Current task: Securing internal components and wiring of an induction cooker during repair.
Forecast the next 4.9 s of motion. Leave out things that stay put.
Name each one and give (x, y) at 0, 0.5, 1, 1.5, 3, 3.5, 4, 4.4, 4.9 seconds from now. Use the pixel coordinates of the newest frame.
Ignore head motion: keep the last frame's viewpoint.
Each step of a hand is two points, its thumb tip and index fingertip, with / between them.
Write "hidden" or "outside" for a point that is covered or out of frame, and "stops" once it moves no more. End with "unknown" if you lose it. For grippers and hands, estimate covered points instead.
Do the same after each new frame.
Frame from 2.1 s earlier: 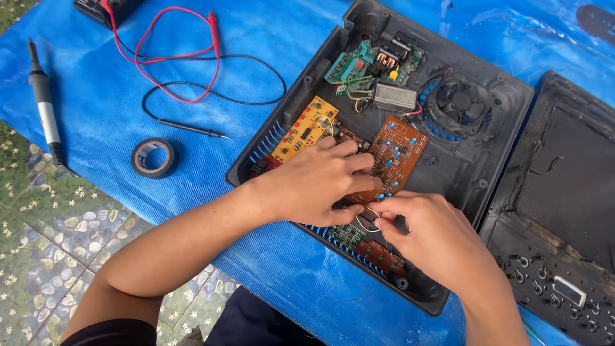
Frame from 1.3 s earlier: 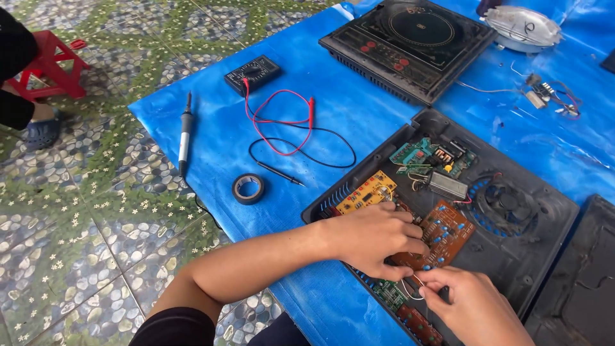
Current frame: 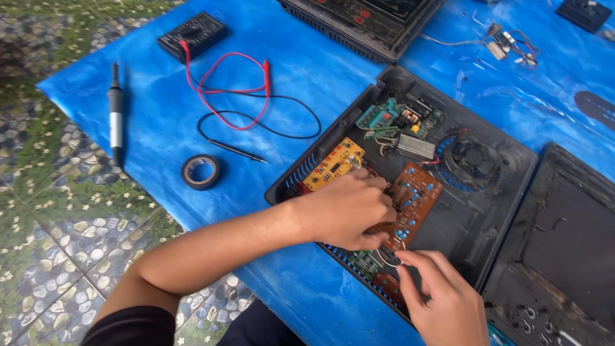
left hand: (384, 238)/(382, 219) (377, 224)/(373, 224) (378, 236)/(380, 220) (370, 246)/(379, 222) (369, 246)/(379, 226) (371, 248)/(380, 227) (366, 245)/(378, 228) (369, 249)/(378, 225) (368, 251)/(372, 228)
right hand: (401, 270)/(393, 254) (400, 270)/(393, 260) (404, 266)/(396, 255) (406, 259)/(399, 252) (403, 255)/(398, 250) (402, 250)/(395, 246) (401, 255)/(398, 250) (398, 255)/(397, 251) (399, 259)/(396, 255)

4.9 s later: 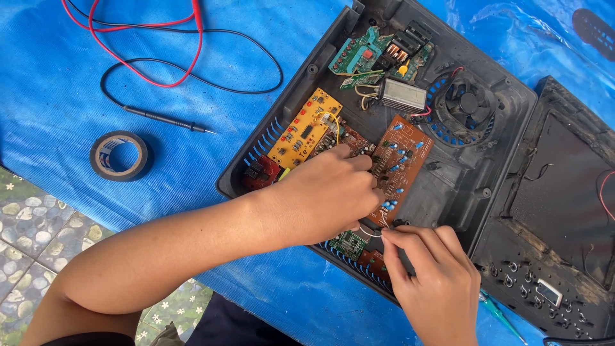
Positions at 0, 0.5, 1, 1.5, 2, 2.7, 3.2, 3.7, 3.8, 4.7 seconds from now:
left hand: (352, 230)/(356, 204) (355, 228)/(355, 204) (355, 226)/(357, 202) (353, 229)/(356, 203) (352, 230)/(355, 204) (350, 232)/(356, 206) (350, 232)/(353, 206) (352, 235)/(356, 203) (364, 230)/(356, 203) (354, 202)/(359, 201)
right hand: (388, 239)/(386, 236) (388, 239)/(383, 236) (390, 236)/(388, 241) (396, 238)/(394, 244) (392, 240)/(388, 237) (391, 228)/(413, 264) (394, 223)/(402, 237) (387, 228)/(398, 229) (391, 227)/(397, 232) (394, 225)/(403, 238)

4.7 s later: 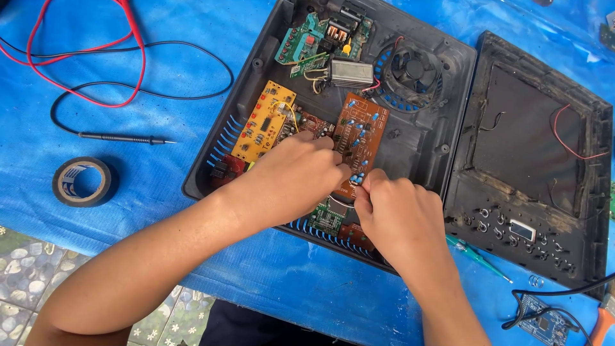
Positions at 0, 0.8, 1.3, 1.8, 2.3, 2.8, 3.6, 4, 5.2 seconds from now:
left hand: (322, 181)/(327, 179) (326, 177)/(331, 181) (325, 178)/(330, 183) (326, 182)/(330, 187) (328, 182)/(329, 185) (323, 185)/(319, 198) (323, 182)/(320, 193) (323, 184)/(321, 195) (328, 183)/(332, 187)
right hand: (365, 195)/(375, 206) (365, 191)/(365, 191) (371, 208)/(357, 198) (366, 195)/(369, 214) (366, 194)/(374, 218) (359, 203)/(356, 204) (356, 200)/(361, 200) (360, 200)/(364, 206) (363, 197)/(360, 197)

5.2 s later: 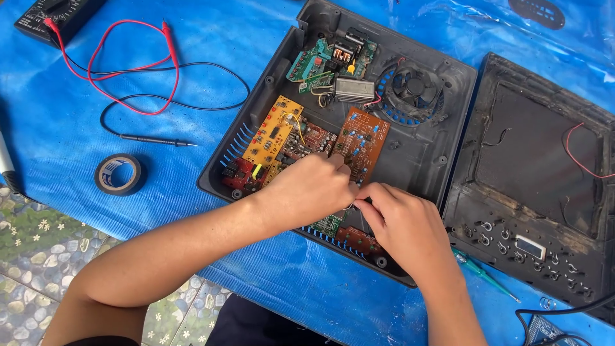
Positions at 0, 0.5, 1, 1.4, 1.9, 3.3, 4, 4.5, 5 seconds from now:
left hand: (333, 187)/(336, 190) (334, 185)/(336, 189) (334, 185)/(334, 190) (335, 188)/(332, 194) (333, 183)/(333, 190) (322, 195)/(336, 194) (334, 198)/(346, 188) (320, 196)/(339, 198) (320, 189)/(338, 195)
right hand: (364, 200)/(361, 200) (365, 202)/(369, 206) (362, 199)/(360, 198) (364, 202)/(366, 205) (363, 199)/(359, 200) (361, 202)/(351, 190) (361, 202)/(350, 178) stops

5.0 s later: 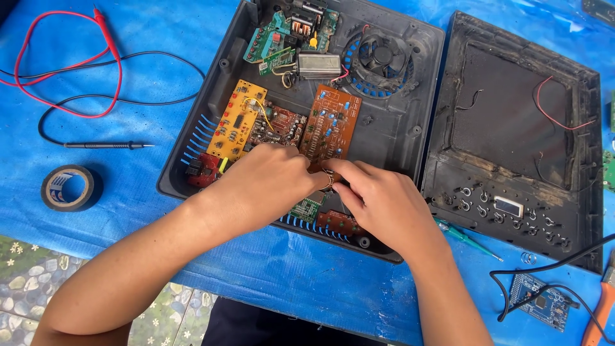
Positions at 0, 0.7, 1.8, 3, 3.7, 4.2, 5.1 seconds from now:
left hand: (294, 179)/(314, 183) (291, 179)/(306, 183) (290, 180)/(306, 183) (311, 185)/(307, 179) (301, 176)/(305, 180) stops
right hand: (339, 183)/(323, 163) (339, 183)/(330, 169) (334, 177)/(321, 175) (329, 171)/(333, 173) (329, 174)/(331, 173) (324, 176)/(338, 177) (329, 176)/(338, 180)

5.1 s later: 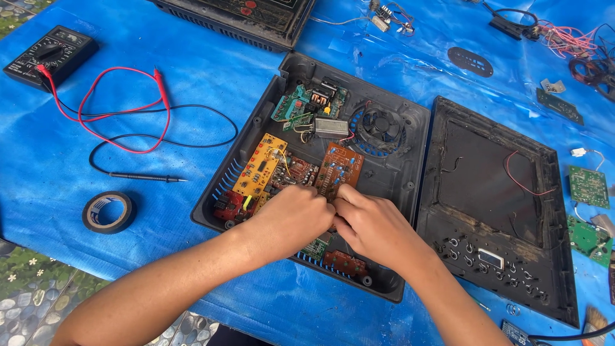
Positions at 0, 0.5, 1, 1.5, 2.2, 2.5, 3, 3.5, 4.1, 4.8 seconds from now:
left hand: (307, 218)/(313, 219) (308, 217)/(314, 218) (309, 217)/(313, 218) (306, 217)/(317, 215) (315, 214)/(323, 212) (317, 210)/(322, 208) (316, 212)/(324, 206) (312, 213)/(321, 207) (308, 216)/(318, 209) (302, 217)/(315, 211)
right hand: (336, 219)/(343, 223) (337, 217)/(338, 215) (340, 219)/(341, 210) (345, 217)/(344, 212) (345, 211)/(338, 212) (344, 216)/(339, 215) (338, 217)/(342, 213) (341, 215)/(347, 219) (340, 208)/(342, 214) (342, 208)/(342, 211)

